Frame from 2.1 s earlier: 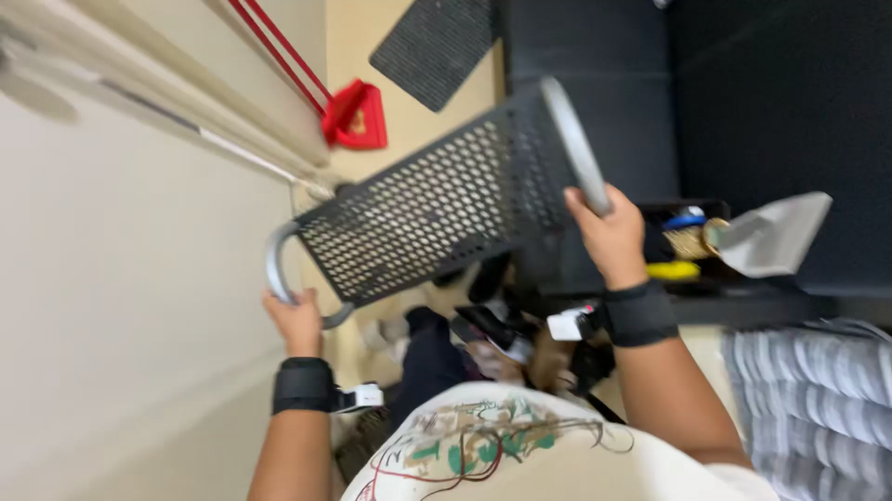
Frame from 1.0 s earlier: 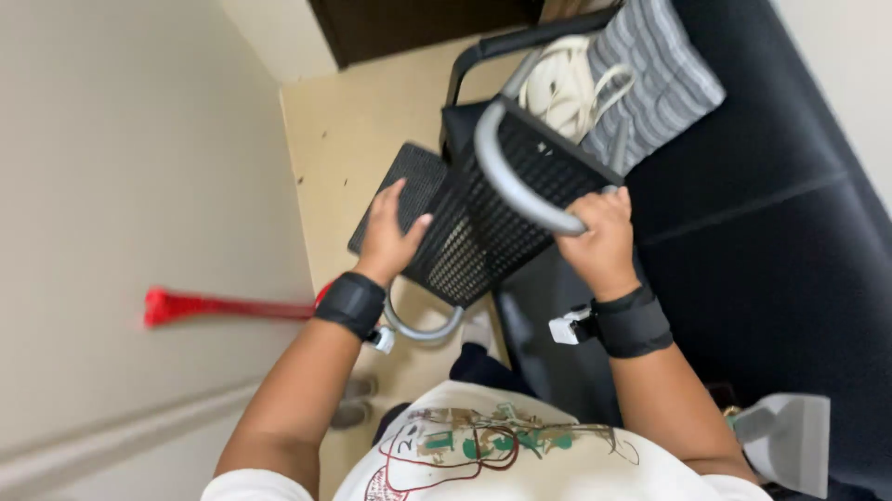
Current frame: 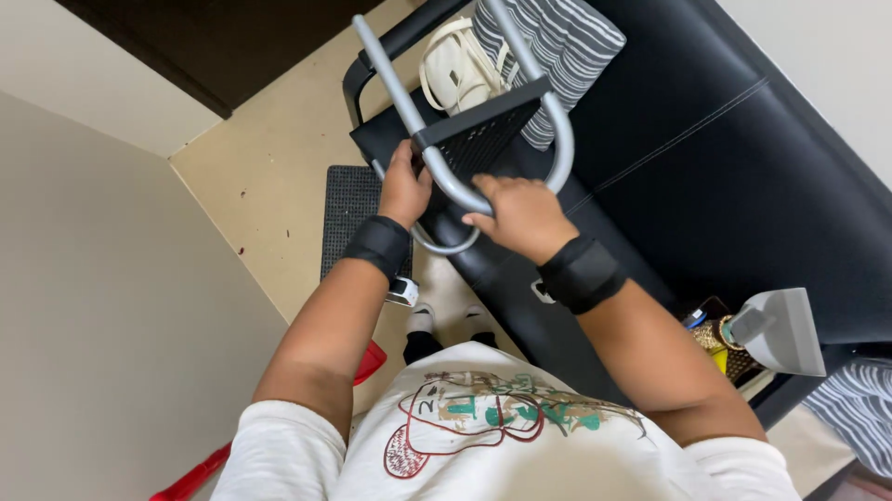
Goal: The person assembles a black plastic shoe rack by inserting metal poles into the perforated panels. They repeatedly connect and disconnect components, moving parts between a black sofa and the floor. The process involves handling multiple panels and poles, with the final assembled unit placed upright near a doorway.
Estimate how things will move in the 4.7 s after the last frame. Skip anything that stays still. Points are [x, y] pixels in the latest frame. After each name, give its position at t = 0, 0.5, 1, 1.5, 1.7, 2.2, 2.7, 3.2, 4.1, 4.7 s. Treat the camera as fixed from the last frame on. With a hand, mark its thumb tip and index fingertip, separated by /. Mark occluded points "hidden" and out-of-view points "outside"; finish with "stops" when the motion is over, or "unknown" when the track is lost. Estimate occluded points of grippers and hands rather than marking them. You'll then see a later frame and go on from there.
black perforated shelf panel: [477, 142] [461, 140] [459, 127] [460, 131] [458, 137] [504, 157] [516, 173] [519, 170] [490, 156] [479, 157]
silver U-shaped handle: [509, 202] [497, 193] [508, 210] [509, 172] [527, 157] [562, 215] [641, 234] stops
silver U-shaped handle: [443, 249] [439, 242] [450, 242] [467, 241] [475, 241] [496, 250] [513, 268] [522, 271] [469, 264] [458, 260]
short silver pole: [386, 72] [372, 71] [367, 77] [375, 83] [357, 91] [412, 111] [430, 115] [450, 117] [603, 181] [577, 197]
short silver pole: [513, 39] [508, 46] [505, 44] [514, 48] [500, 49] [551, 68] [564, 77] [583, 76] [540, 64] [539, 68]
short silver pole: hidden hidden hidden hidden hidden [421, 177] hidden hidden [524, 246] [514, 247]
short gray pole: hidden hidden hidden hidden hidden [477, 140] hidden hidden hidden [516, 180]
left hand: [429, 166]/[419, 144] [415, 139]/[396, 132] [421, 136]/[398, 123] [428, 149]/[406, 132] [418, 159]/[395, 142] [464, 192]/[450, 171] [475, 198]/[461, 175] [481, 198]/[467, 169] [509, 155]/[464, 124] [508, 185]/[457, 139]
right hand: [471, 224]/[481, 181] [430, 211]/[435, 166] [440, 195]/[455, 161] [482, 175]/[492, 161] [520, 170]/[529, 159] [554, 217]/[560, 189] [555, 198]/[565, 170] [537, 188]/[536, 151] [510, 211]/[509, 168] [512, 229]/[517, 195]

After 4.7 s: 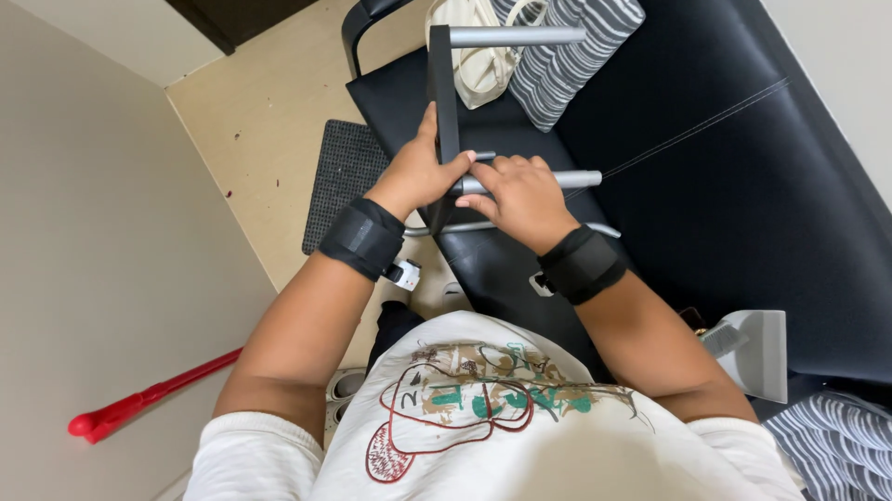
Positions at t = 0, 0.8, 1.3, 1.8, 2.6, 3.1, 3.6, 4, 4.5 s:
black perforated shelf panel: [445, 125] [448, 120] [443, 104] [434, 98] [448, 127] [453, 120] [452, 126] [448, 128] [445, 127]
silver U-shaped handle: [410, 231] [409, 228] [407, 222] [392, 209] [397, 194] hidden hidden hidden hidden
short silver pole: [532, 181] [518, 202] [516, 181] [531, 192] [539, 208] stops
short silver pole: [517, 36] [538, 58] [527, 37] [517, 34] [542, 84] [534, 98] [528, 105] [526, 104] [520, 105]
short silver pole: [470, 225] [462, 233] [466, 229] [467, 226] [452, 235] [438, 234] stops
short gray pole: [481, 156] [480, 164] [470, 160] [474, 158] [492, 178] [485, 186] stops
left hand: [469, 159]/[425, 103] [458, 167]/[438, 99] [453, 148]/[427, 85] [441, 139]/[420, 74] [435, 152]/[437, 93] [437, 111]/[433, 76] [432, 111]/[430, 78] [425, 108]/[422, 77] [420, 108]/[417, 78]
right hand: [462, 205]/[475, 170] [443, 215]/[465, 191] [460, 198]/[476, 159] [483, 191]/[497, 174] [554, 116]/[579, 74] [537, 128]/[554, 105] [532, 131]/[544, 115] [528, 125]/[531, 123] [521, 131]/[536, 115]

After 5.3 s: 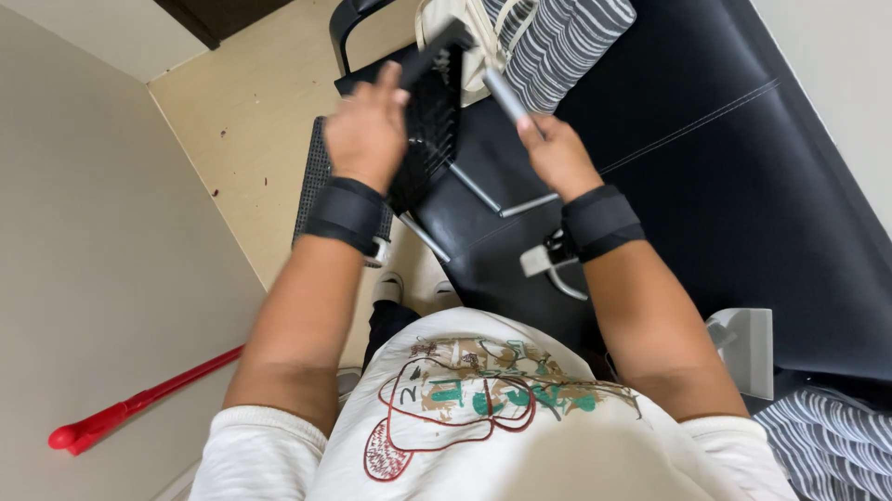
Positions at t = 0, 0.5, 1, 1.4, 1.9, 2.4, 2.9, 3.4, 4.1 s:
black perforated shelf panel: [429, 118] [444, 113] [468, 99] [509, 114] [482, 108] [510, 96] [511, 103] [509, 80] [395, 123]
silver U-shaped handle: hidden hidden hidden [387, 162] [392, 151] [404, 158] [407, 166] [361, 163] [343, 174]
short silver pole: [516, 109] [560, 178] [585, 190] stops
short silver pole: [428, 239] [428, 240] [433, 243] [440, 245] [456, 224] [473, 224] [495, 231] [476, 230] [504, 180]
short gray pole: [475, 189] [474, 189] [475, 189] [467, 174] [459, 157] [499, 179] [504, 185] [463, 193] [428, 262]
left hand: [407, 103]/[400, 73] [424, 109]/[414, 75] [444, 130]/[429, 93] [476, 150]/[475, 120] [429, 168]/[428, 109] [428, 212]/[435, 187] [416, 229]/[415, 198] [366, 178]/[348, 135] [344, 193]/[326, 165]
right hand: [523, 123]/[525, 115] [567, 197]/[576, 174] [498, 189]/[500, 157] [445, 202]/[459, 172] [466, 156]/[488, 122] [469, 201]/[491, 185] [460, 225]/[470, 206] [442, 233]/[450, 214] [485, 189]/[486, 158]

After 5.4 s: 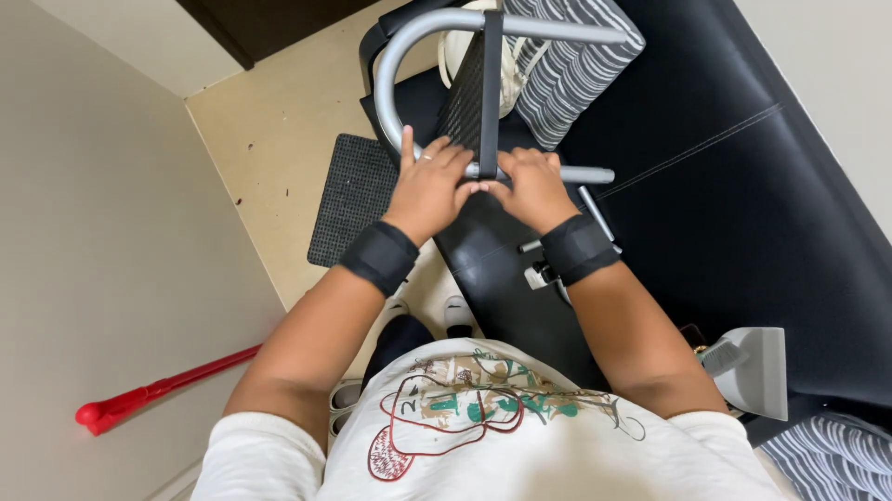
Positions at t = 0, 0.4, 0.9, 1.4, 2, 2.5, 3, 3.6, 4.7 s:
black perforated shelf panel: [477, 97] [460, 86] [434, 72] [453, 81] [495, 88] [532, 106] [528, 105] [473, 121] [502, 110]
silver U-shaped handle: [383, 81] [361, 67] [326, 52] [358, 84] [491, 154] [544, 180] [591, 175] [626, 209] [611, 214]
short silver pole: [564, 31] [534, 8] outside outside outside outside [439, 44] [378, 71] [414, 141]
short gray pole: [560, 174] [547, 154] [520, 136] [562, 102] outside [602, 13] [557, 1] outside [454, 25]
left hand: [475, 190]/[470, 155] [464, 171]/[444, 156] [435, 157]/[410, 141] [382, 147]/[391, 132] [488, 164]/[489, 144] [477, 114]/[490, 79] [495, 147]/[489, 108] [444, 116]/[430, 100] [480, 185]/[474, 157]
right hand: [481, 188]/[493, 164] [473, 176]/[488, 156] [438, 162]/[456, 142] [482, 164]/[504, 127] [498, 180]/[501, 149] [542, 201]/[558, 161] [500, 174]/[504, 142] [535, 193]/[545, 170] [485, 186]/[482, 129]

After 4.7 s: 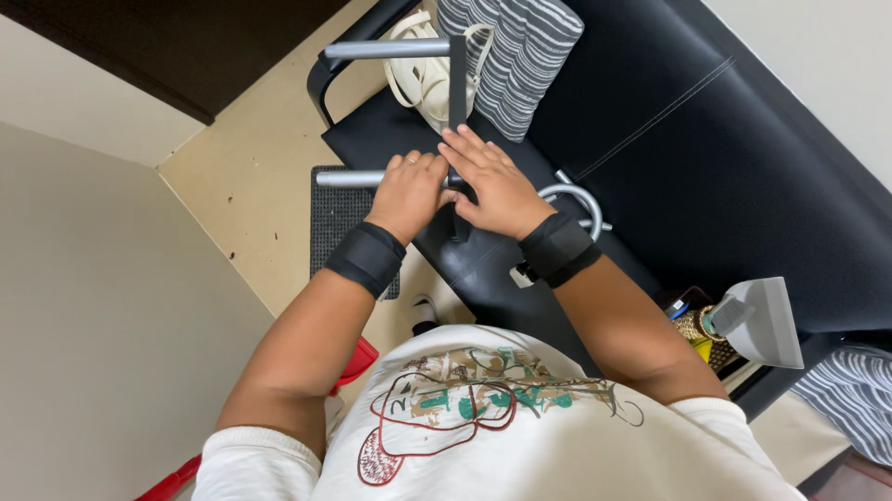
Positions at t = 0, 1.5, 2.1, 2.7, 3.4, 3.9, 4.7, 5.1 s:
black perforated shelf panel: [459, 118] [491, 116] [494, 127] [464, 156] [485, 154] [475, 144] [461, 145] [423, 153]
short silver pole: [374, 178] [498, 219] [553, 201] stops
short gray pole: [387, 49] [401, 59] [420, 59] [369, 169] [428, 186] [503, 190] [537, 204] [592, 210]
left hand: [453, 197]/[441, 171] [494, 227]/[504, 202] [509, 182]/[494, 159] [436, 111]/[416, 87] [448, 178]/[425, 182] [516, 201]/[515, 172] [551, 188]/[539, 139] [515, 153]/[492, 144]
right hand: [457, 201]/[440, 146] [514, 158]/[508, 137] [539, 161]/[534, 142] [520, 198]/[513, 155] [522, 171]/[533, 141] [528, 184]/[527, 143] [561, 203]/[575, 176] [586, 217]/[589, 197]

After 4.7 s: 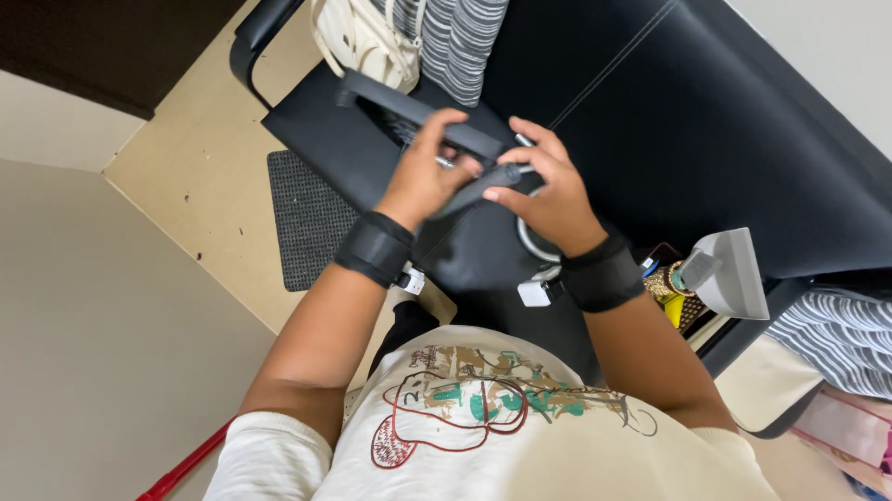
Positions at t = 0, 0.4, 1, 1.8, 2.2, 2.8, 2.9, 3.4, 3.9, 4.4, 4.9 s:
black perforated shelf panel: [415, 118] [383, 127] [424, 130] [496, 59] [489, 45] [495, 90] stops
short gray pole: [477, 189] [544, 185] [541, 221] [557, 237] stops
left hand: [484, 173]/[466, 119] [440, 138]/[415, 131] [414, 196]/[402, 185] [404, 179]/[402, 167] [420, 196]/[418, 186] [422, 220]/[417, 209] [419, 229]/[417, 219] [391, 280]/[389, 268] [368, 307]/[366, 297] [421, 319]/[421, 300] [489, 337]/[507, 313]
right hand: [492, 192]/[502, 162] [533, 196]/[533, 174] [512, 184]/[519, 144] [536, 87]/[544, 67] [544, 59]/[560, 38] [521, 147]/[541, 118] [531, 165]/[548, 136] [497, 243]/[496, 231] [464, 278]/[463, 265] [523, 322]/[524, 310] [574, 372]/[576, 363]

